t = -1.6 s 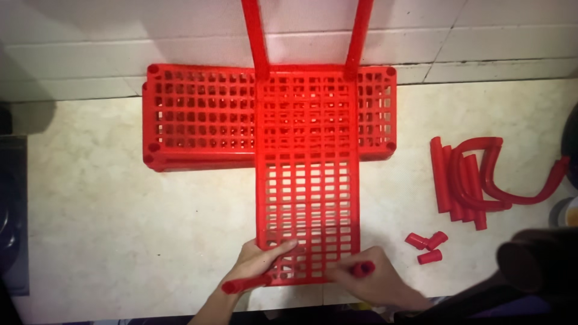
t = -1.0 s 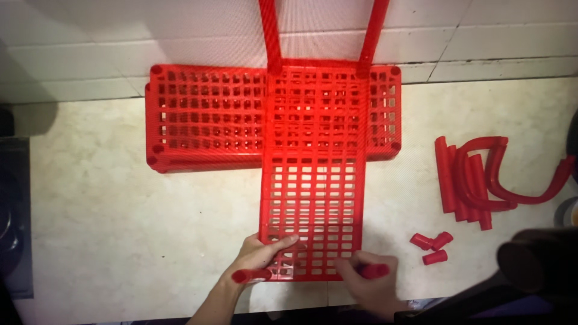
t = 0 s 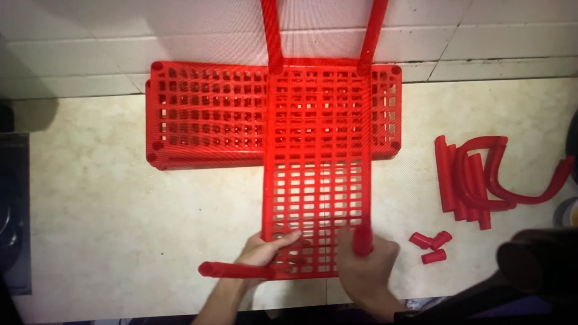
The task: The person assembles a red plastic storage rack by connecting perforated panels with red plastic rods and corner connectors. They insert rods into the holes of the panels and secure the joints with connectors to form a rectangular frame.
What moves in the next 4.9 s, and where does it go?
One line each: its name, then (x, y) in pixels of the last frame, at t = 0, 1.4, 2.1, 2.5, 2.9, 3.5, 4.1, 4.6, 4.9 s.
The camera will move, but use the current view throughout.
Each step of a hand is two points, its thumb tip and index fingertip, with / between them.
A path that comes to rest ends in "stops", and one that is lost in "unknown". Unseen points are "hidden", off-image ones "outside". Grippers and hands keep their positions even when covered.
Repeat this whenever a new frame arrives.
red perforated rack panel with four corner rods: (318, 170) (289, 187) (322, 170) (341, 171) (356, 174) (362, 179) (370, 185) (372, 181) (372, 181)
left hand: (297, 233)/(293, 230) (246, 285)/(251, 260) (238, 216)/(260, 214) (267, 213)/(280, 214) (277, 222)/(290, 217) (277, 217)/(288, 215) (282, 217)/(294, 216) (279, 214)/(296, 216) (287, 220)/(302, 222)
right hand: (341, 229)/(340, 244) (298, 285)/(291, 257) (261, 257)/(255, 219) (253, 228)/(255, 243) (255, 245)/(259, 257) (249, 225)/(263, 245) (253, 238)/(259, 250) (262, 220)/(270, 239) (261, 233)/(268, 247)

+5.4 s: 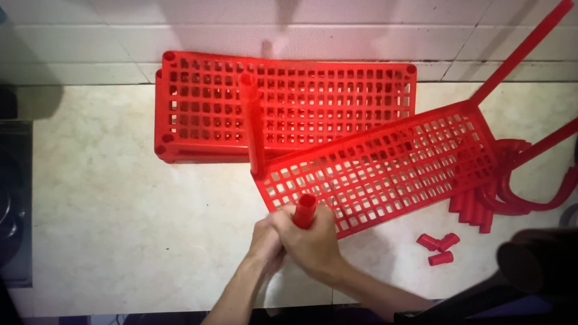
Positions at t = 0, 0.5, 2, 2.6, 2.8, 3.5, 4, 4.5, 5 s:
red perforated rack panel with four corner rods: (379, 173) (370, 174) (368, 149) (372, 149) (376, 148) (374, 153) (368, 154) (362, 154) (359, 159)
left hand: (298, 212)/(307, 211) (278, 212)/(293, 221) (288, 201)/(314, 209) (288, 206)/(311, 207) (293, 203)/(316, 209) (293, 204)/(315, 208) (286, 206)/(305, 210) (282, 205)/(300, 209) (277, 207)/(301, 214)
right hand: (276, 216)/(281, 233) (260, 239)/(268, 244) (294, 214)/(297, 232) (298, 223)/(299, 226) (307, 218)/(303, 230) (307, 222)/(307, 231) (291, 230)/(287, 238) (296, 219)/(297, 234) (282, 234)/(283, 242)

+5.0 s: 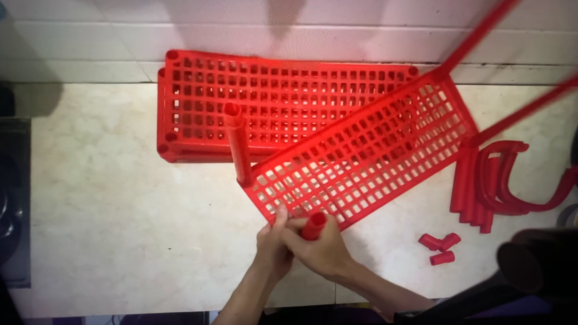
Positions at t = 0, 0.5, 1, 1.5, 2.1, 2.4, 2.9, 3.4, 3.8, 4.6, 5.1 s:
red perforated rack panel with four corner rods: (361, 158) (361, 159) (364, 172) (360, 171) (353, 176) (324, 187) (305, 193) (293, 170) (263, 171) (244, 171) (244, 162)
left hand: (278, 206)/(302, 213) (280, 206)/(304, 215) (279, 214)/(304, 221) (274, 212)/(298, 219) (262, 212)/(284, 220) (217, 210)/(225, 213) (192, 198)/(214, 208) (150, 215)/(205, 192) (329, 217)/(348, 219) (332, 231)/(335, 225) (329, 228)/(333, 221)
right hand: (283, 233)/(284, 241) (284, 228)/(284, 238) (272, 255)/(282, 257) (281, 239)/(278, 248) (270, 259)/(270, 231) (366, 205)/(372, 189) (456, 192)/(478, 188) (449, 169)/(453, 176) (396, 189)/(394, 197) (359, 213)/(360, 226) (360, 217)/(355, 229)

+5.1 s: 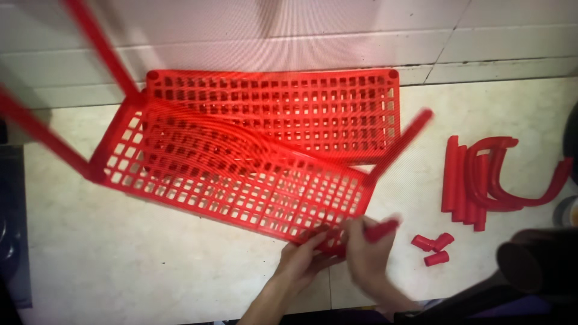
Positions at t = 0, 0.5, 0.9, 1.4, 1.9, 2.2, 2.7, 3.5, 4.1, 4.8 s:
right hand: (350, 221)/(346, 233) (346, 227)/(345, 242) (346, 219)/(348, 233) (347, 225)/(344, 240) (337, 235)/(339, 246) (337, 226)/(335, 231) (347, 222)/(341, 233) (344, 217)/(344, 229) (342, 228)/(342, 243) (338, 220)/(334, 232)

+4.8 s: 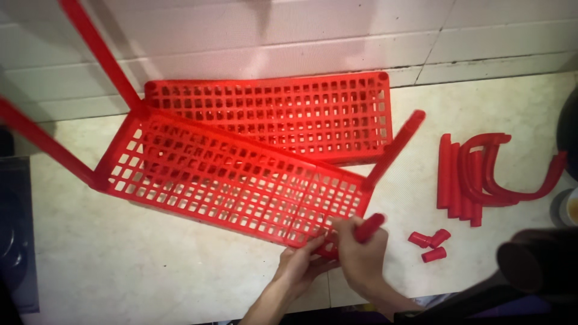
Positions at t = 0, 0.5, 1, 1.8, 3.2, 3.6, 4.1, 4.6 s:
left hand: (319, 236)/(326, 234) (319, 240)/(325, 238) (320, 241)/(327, 238) (321, 242)/(327, 240) (317, 241)/(323, 237) (323, 241)/(329, 236) (316, 239)/(321, 237) (300, 249)/(306, 242)
right hand: (339, 222)/(335, 233) (339, 231)/(340, 244) (336, 237)/(340, 250) (340, 231)/(339, 244) (339, 228)/(338, 238) (350, 221)/(343, 234) (333, 236)/(329, 239) (392, 193)/(402, 177)

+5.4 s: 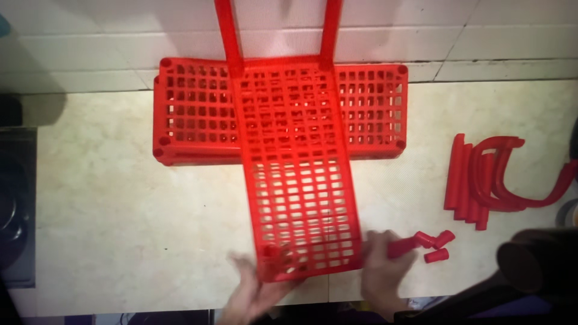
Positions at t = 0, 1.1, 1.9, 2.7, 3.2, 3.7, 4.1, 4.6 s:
red perforated rack panel with four corner rods: (294, 168) (289, 165) (290, 163) (294, 164) (288, 165) (290, 177) (291, 168) (292, 149)
left hand: (238, 253)/(289, 242) (331, 261)/(337, 252) (325, 261)/(334, 253) (323, 261)/(332, 254) (307, 267)/(310, 256) (310, 279)/(313, 264) (299, 270)/(297, 262) (267, 258)/(266, 251)
right hand: (372, 234)/(372, 247) (353, 240)/(349, 255) (337, 245)/(335, 255) (344, 248)/(338, 262) (339, 268)/(340, 268) (345, 277)/(348, 272) (358, 288)/(364, 283) (344, 290)/(348, 276)

